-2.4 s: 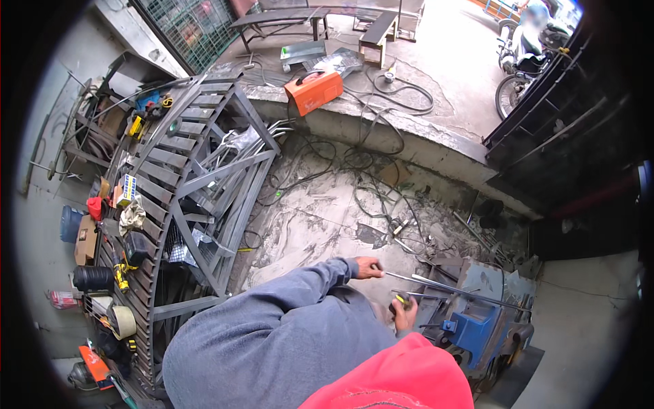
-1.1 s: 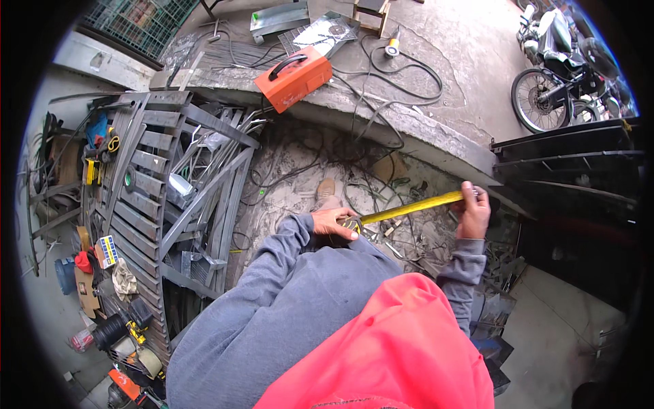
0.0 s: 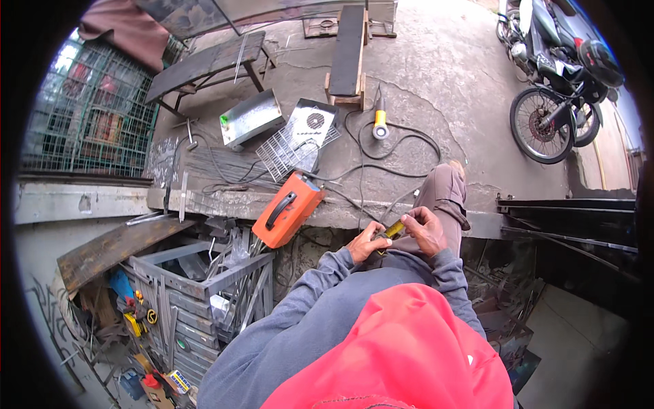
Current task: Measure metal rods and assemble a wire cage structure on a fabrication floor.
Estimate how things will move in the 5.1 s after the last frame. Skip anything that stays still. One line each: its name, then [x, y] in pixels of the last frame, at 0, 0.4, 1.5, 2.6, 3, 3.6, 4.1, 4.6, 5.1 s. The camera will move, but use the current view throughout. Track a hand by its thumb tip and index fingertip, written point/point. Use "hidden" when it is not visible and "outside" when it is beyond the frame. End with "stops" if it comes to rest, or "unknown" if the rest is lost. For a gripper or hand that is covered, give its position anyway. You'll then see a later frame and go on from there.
yellow and black tape measure: [386, 235] [405, 193] [460, 38] hidden hidden [415, 63] [371, 47] [282, 2] [253, 20]
left hand: [390, 243]/[384, 229] [413, 195]/[408, 189] [470, 30]/[465, 42] [428, 42]/[425, 50] [429, 31]/[430, 39] [396, 61]/[405, 70] [355, 53]/[363, 52] [271, 8]/[278, 8] [242, 27]/[247, 27]
right hand: [404, 218]/[407, 218] [417, 180]/[418, 186] [464, 12]/[464, 21] outside outside outside outside/[317, 0] outside [243, 29]/[251, 34]

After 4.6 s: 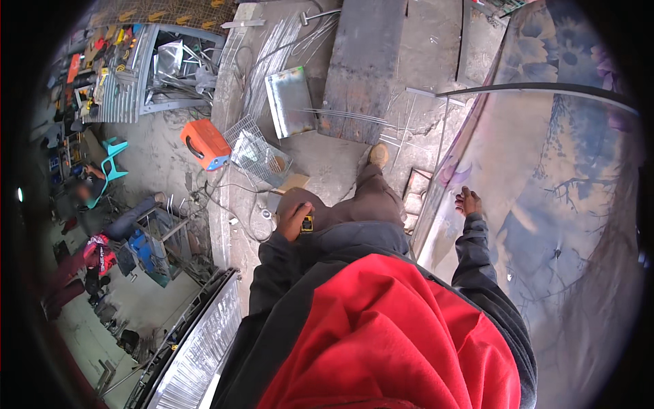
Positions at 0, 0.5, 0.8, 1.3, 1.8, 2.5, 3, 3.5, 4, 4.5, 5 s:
yellow and black tape measure: [307, 222] [338, 166] [364, 129] [351, 138] [374, 141] [428, 144] [417, 142] [403, 145] stops
thin metal rod: hidden hidden hidden hidden hidden hidden [336, 104] [317, 104] [289, 124] [289, 110] [297, 103]
left hand: [309, 206]/[312, 211] [343, 144]/[346, 149] [372, 120]/[372, 118] [352, 115]/[354, 119] [342, 106]/[350, 111] [307, 98]/[306, 99] [304, 100]/[305, 100] [294, 102]/[295, 92] [247, 103]/[246, 97] [287, 80]/[288, 77] [298, 87]/[294, 88]
right hand: [461, 187]/[457, 192] [361, 137]/[356, 143] [377, 106]/[366, 103] [349, 125]/[358, 109] [378, 132]/[380, 126] [433, 131]/[433, 127] [422, 129]/[422, 126] [404, 133]/[405, 132] [404, 127]/[403, 126] [404, 128]/[405, 125] [403, 128]/[409, 123]

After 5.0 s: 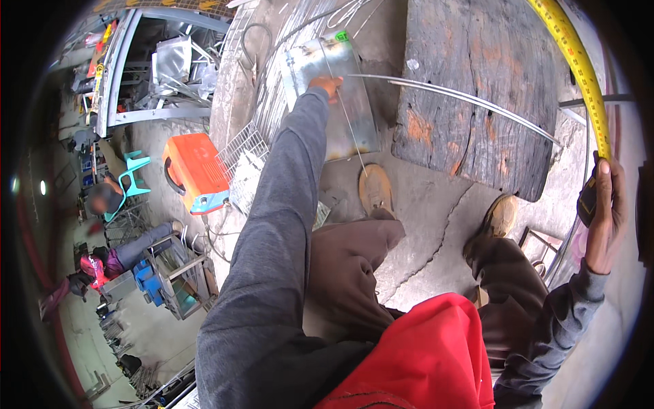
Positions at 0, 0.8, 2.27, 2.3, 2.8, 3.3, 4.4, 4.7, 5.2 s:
thin metal rod: [342, 106] [345, 114] [345, 114] [345, 114] [345, 114] [345, 114] [355, 116] [328, 149] [327, 158]
thin metal rod: hidden hidden [332, 104] [326, 109] [351, 145] [351, 145] hidden hidden hidden
thin metal rod: hidden hidden [297, 123] [297, 123] [302, 115] [315, 115] hidden hidden hidden
left hand: [342, 78]/[337, 81] [388, 100]/[374, 101] [266, 147]/[271, 144] [267, 153]/[272, 150] [290, 149]/[297, 149] [300, 147]/[311, 158] [348, 141]/[346, 141] [330, 135]/[331, 137] [327, 137]/[330, 136]
right hand: [603, 169]/[601, 156] [608, 172]/[600, 165] [608, 165]/[600, 154] [606, 165]/[599, 154] [595, 159]/[587, 152] [594, 162]/[585, 156] [590, 161]/[583, 156] [601, 166]/[594, 158] [607, 171]/[597, 167]

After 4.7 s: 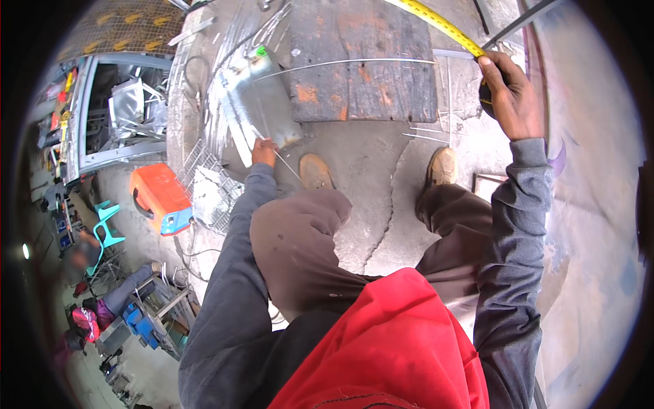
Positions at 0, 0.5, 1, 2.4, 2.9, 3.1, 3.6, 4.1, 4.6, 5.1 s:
yellow and black tape measure: [488, 98] [496, 100] [504, 98] [433, 78] [432, 71] [432, 67] [451, 54] [456, 82] [439, 85] [412, 98]
thin metal rod: [266, 143] [263, 149] hidden [281, 43] [329, 68] [326, 65] [292, 52] [307, 56] [310, 61] [305, 62]
thin metal rod: hidden hidden hidden hidden [364, 104] [361, 104] [347, 91] [380, 75] [379, 109] [397, 100]
left hand: [271, 137]/[272, 139] [267, 138]/[270, 137] [200, 48]/[202, 36] [339, 28]/[341, 29] [397, 99]/[387, 88] [394, 100]/[384, 91] [392, 77]/[381, 70] [393, 71]/[386, 56] [392, 75]/[387, 55] [402, 77]/[386, 56]
right hand: [485, 63]/[483, 64] [493, 64]/[487, 68] [509, 56]/[496, 54] [421, 75]/[428, 67] [424, 69]/[427, 62] [423, 67]/[427, 60] [435, 52]/[444, 50] [439, 77]/[444, 75] [424, 86]/[435, 83] [396, 108]/[413, 101]

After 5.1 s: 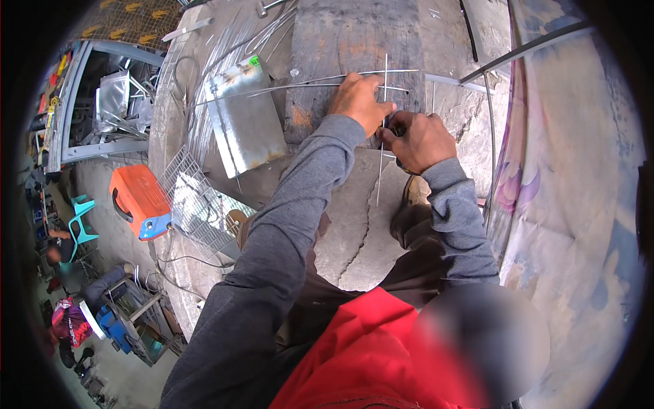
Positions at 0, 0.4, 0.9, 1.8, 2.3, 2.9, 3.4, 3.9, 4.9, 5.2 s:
yellow and black tape measure: [398, 128] [402, 123] [416, 123] [416, 137] [416, 135] [420, 135] [416, 135] stops
thin metal rod: [301, 86] [302, 86] [303, 81] [310, 101] [308, 99] [309, 86] [310, 86] [310, 86] [298, 88] [298, 88]
thin metal rod: [383, 130] [390, 131] [407, 127] [410, 163] [411, 158] [414, 157] [411, 159] stops
thin metal rod: [332, 77] [337, 76] [336, 75] [333, 87] [331, 64] stops
left hand: [390, 105]/[376, 83] [385, 99]/[381, 83] [367, 77]/[365, 73] [373, 85]/[378, 76] [375, 83]/[379, 77] [373, 84]/[378, 80] [375, 84]/[380, 80] stops
right hand: [381, 137]/[397, 130] [390, 131]/[403, 125] [405, 130]/[418, 125] [406, 148]/[416, 142] [407, 147]/[418, 142] [412, 145]/[420, 139] [407, 145]/[417, 140] [407, 147]/[416, 143] stops

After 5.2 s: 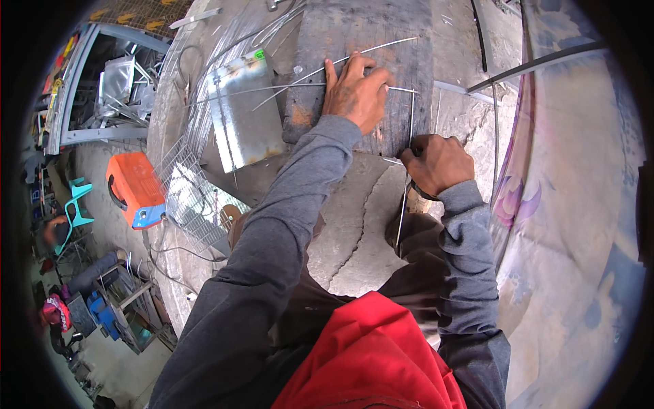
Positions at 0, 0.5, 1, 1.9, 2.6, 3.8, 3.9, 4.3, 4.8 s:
yellow and black tape measure: [419, 147] [422, 147] [422, 149] [438, 177] [453, 172] [450, 175] [446, 174] [445, 175] [432, 166]
thin metal rod: [301, 86] [302, 86] [306, 86] [313, 84] [326, 75] [327, 76] [307, 89] [304, 88] [307, 97]
thin metal rod: [409, 169] [408, 169] [410, 172] [417, 166] hidden hidden hidden [422, 162] [420, 166]
thin metal rod: [334, 62] [334, 62] [334, 64] [332, 72] [356, 72] [355, 71] [353, 73] [357, 72] [342, 74]
right hand: [408, 156]/[419, 155] [411, 156]/[419, 152] [415, 157]/[424, 154] [417, 150]/[425, 149] [428, 146]/[435, 144] [427, 150]/[429, 144] [422, 145]/[428, 143] [425, 149]/[430, 147] [411, 153]/[422, 152]

